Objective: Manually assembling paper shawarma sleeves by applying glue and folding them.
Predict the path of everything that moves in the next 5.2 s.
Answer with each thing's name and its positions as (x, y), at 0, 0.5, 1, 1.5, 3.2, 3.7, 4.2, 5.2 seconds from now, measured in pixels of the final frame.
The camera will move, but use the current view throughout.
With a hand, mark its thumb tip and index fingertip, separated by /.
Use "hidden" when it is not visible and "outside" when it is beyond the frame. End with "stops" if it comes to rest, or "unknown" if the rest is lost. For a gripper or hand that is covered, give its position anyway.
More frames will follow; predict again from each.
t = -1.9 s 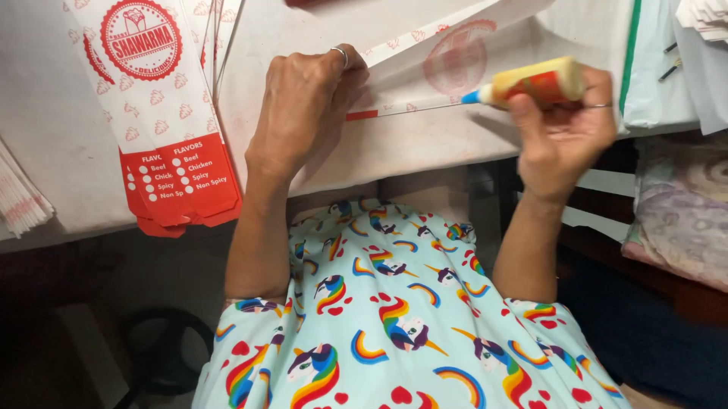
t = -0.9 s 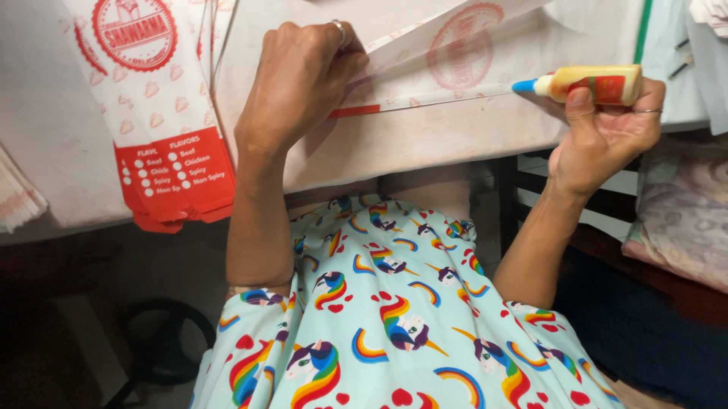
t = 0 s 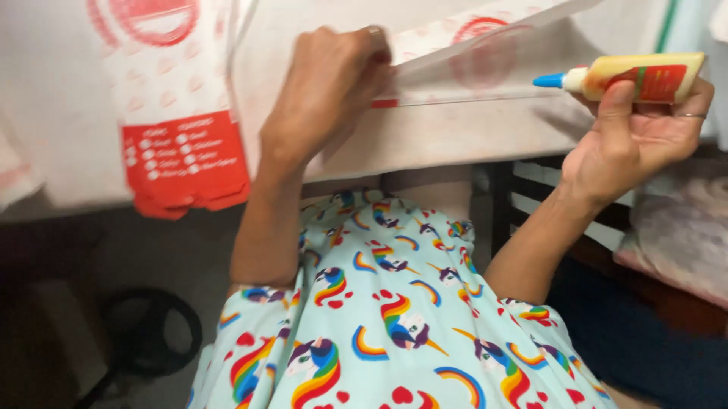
yellow glue bottle with blue tip: (628, 78) (617, 74) (620, 51) (616, 66) (616, 66) (616, 66) (636, 66) (628, 93)
red and white shawarma sleeve: (472, 57) (478, 54) (459, 57) (457, 58) hidden hidden hidden hidden
red and white shawarma sleeve: (176, 74) (176, 74) (176, 74) (176, 74) (176, 74) (447, 65) (448, 60) (455, 62)
left hand: (377, 72)/(378, 65) (389, 78)/(391, 59) (397, 102)/(405, 95) (396, 104)/(406, 94) (403, 171)/(428, 114) (150, 65)/(124, 19) (394, 100)/(395, 91) (384, 52)/(378, 52)
right hand: (622, 81)/(665, 76) (617, 78)/(651, 68) (577, 73)/(579, 71) (531, 94)/(527, 88) unknown

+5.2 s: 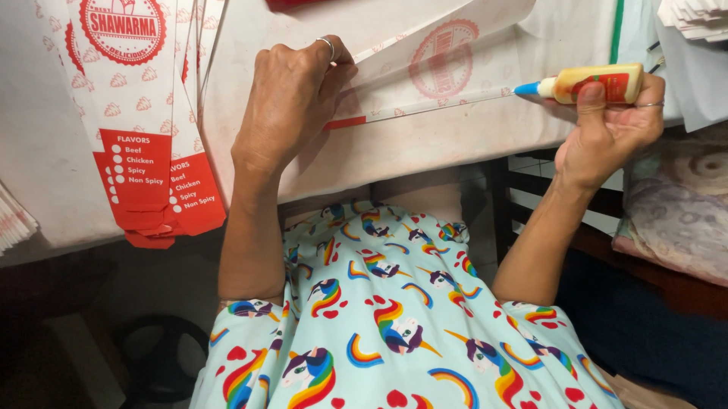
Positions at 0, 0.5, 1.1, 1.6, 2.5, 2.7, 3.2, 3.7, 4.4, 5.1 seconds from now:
yellow glue bottle with blue tip: (586, 86) (428, 111) (559, 63) (570, 70) (570, 70) (570, 70) (570, 70) (570, 70) (580, 71) (517, 86)
red and white shawarma sleeve: (421, 70) (418, 69) (411, 73) (406, 71) (405, 72) (412, 75) (405, 82) hidden hidden hidden
red and white shawarma sleeve: (130, 80) (130, 80) (130, 80) (130, 80) (130, 80) (130, 80) (130, 80) (350, 135) (417, 77) (418, 75)
left hand: (344, 71)/(339, 71) (341, 78)/(335, 70) (352, 119)/(349, 108) (356, 113)/(358, 115) (343, 152)/(343, 124) (402, 97)/(398, 55) (404, 155)/(307, 81) (278, 168)/(265, 152) (363, 134)/(357, 108) (341, 95)/(332, 91)
right hand: (591, 83)/(614, 85) (425, 115)/(450, 101) (565, 54)/(606, 28) (494, 98)/(489, 89) (404, 99)/(416, 16) (404, 99)/(417, 19) (414, 128)/(448, 2) unknown

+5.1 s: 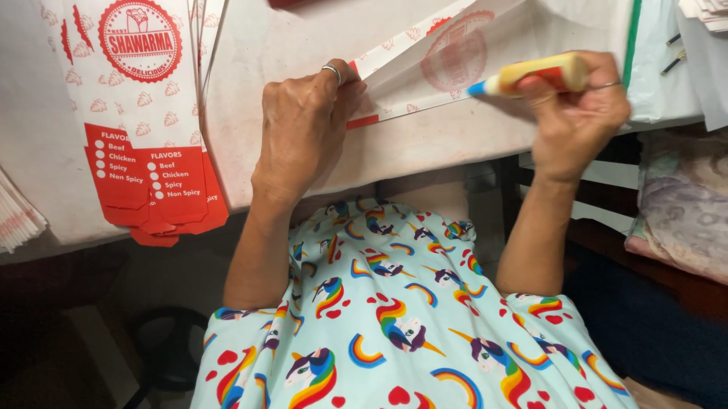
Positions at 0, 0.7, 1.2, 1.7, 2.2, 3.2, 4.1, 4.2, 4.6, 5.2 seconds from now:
yellow glue bottle with blue tip: (535, 78) (563, 80) (374, 112) (592, 45) (594, 55) stops
red and white shawarma sleeve: (432, 68) (434, 69) (431, 68) (425, 66) (422, 64) (419, 74) (419, 74) (420, 74) (422, 76) (415, 78)
left hand: (355, 87)/(346, 83) (353, 80)/(347, 80) (350, 86)/(344, 82) (367, 120)/(369, 116) (370, 118)/(369, 113) (402, 97)/(402, 60) (382, 114)/(376, 81) (392, 111)/(380, 78) (379, 111)/(362, 69) (330, 123)/(280, 74)
right hand: (522, 79)/(555, 66) (555, 80)/(584, 74) (366, 124)/(385, 104) (582, 51)/(593, 14) (510, 85)/(506, 81) (438, 103)/(451, 11) (435, 105)/(450, 11) (435, 104)/(450, 12) (435, 105)/(451, 11) (430, 114)/(457, 9)

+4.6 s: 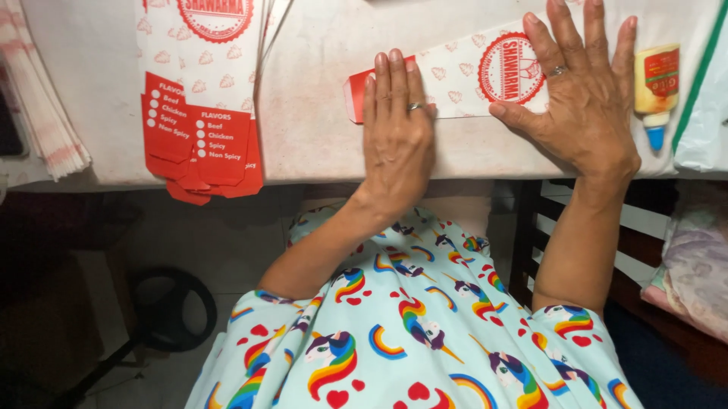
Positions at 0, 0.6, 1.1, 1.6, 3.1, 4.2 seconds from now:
red and white shawarma sleeve: (480, 76) (472, 79) (488, 73) (474, 79) (474, 86) (473, 92)
left hand: (429, 105)/(422, 60) (377, 111)/(338, 53) (456, 108)/(443, 45) (480, 172)/(467, 73) (470, 178)/(475, 95) (463, 199)/(470, 121)
right hand: (490, 107)/(526, 13) (484, 116)/(532, 12) (478, 105)/(510, 22) (455, 182)/(509, 96) (527, 96)/(521, 70) (515, 185)/(570, 111)

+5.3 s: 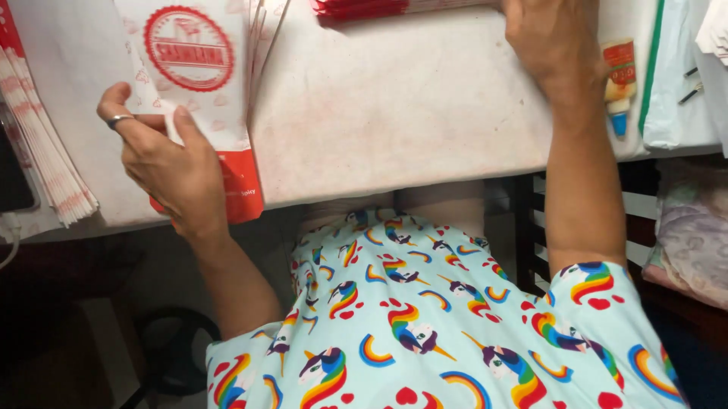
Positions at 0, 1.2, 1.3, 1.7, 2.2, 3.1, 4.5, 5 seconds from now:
yellow glue bottle with blue tip: (619, 80) (538, 128) (527, 128) (606, 113) (561, 118) (621, 96) (608, 95) (608, 95)
red and white shawarma sleeve: (193, 82) (459, 103) (458, 102) (452, 96) (449, 97) (442, 101) (437, 101) (435, 104)
left hand: (177, 117)/(127, 83) (394, 104)/(380, 103) (394, 104)/(378, 104) (390, 100)/(375, 99) (388, 98)/(373, 97) (392, 137)/(397, 136) (396, 167)/(401, 138) (360, 151)/(360, 139)

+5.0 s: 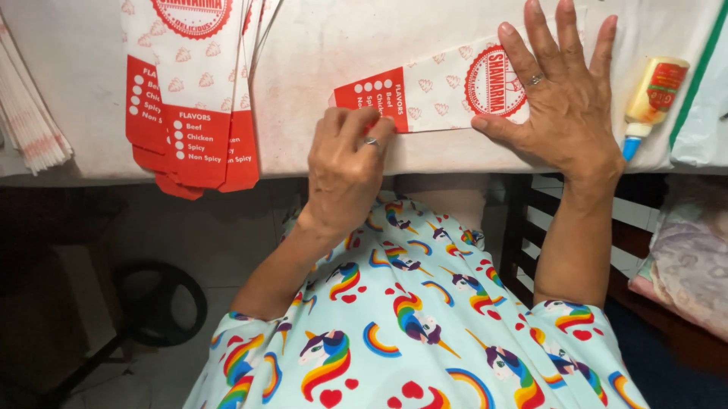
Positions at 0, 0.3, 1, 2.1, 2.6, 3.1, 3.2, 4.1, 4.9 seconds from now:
red and white shawarma sleeve: (197, 62) (197, 62) (197, 62) (197, 62) (197, 62) (197, 62) (197, 62) (197, 62) (197, 36)
left hand: (382, 133)/(386, 120) (379, 143)/(379, 127) (448, 103)/(433, 55) (420, 134)/(437, 74) (426, 138)/(450, 108) (439, 136)/(445, 128) (438, 135)/(445, 127) (453, 157)/(463, 131) (192, 74)/(138, 29)
right hand: (467, 122)/(499, 31) (469, 124)/(500, 31) (469, 123)/(508, 27) (468, 145)/(535, 49) (549, 132)/(578, 90) (539, 123)/(541, 122) (539, 123)/(542, 123) (521, 152)/(519, 122) unknown

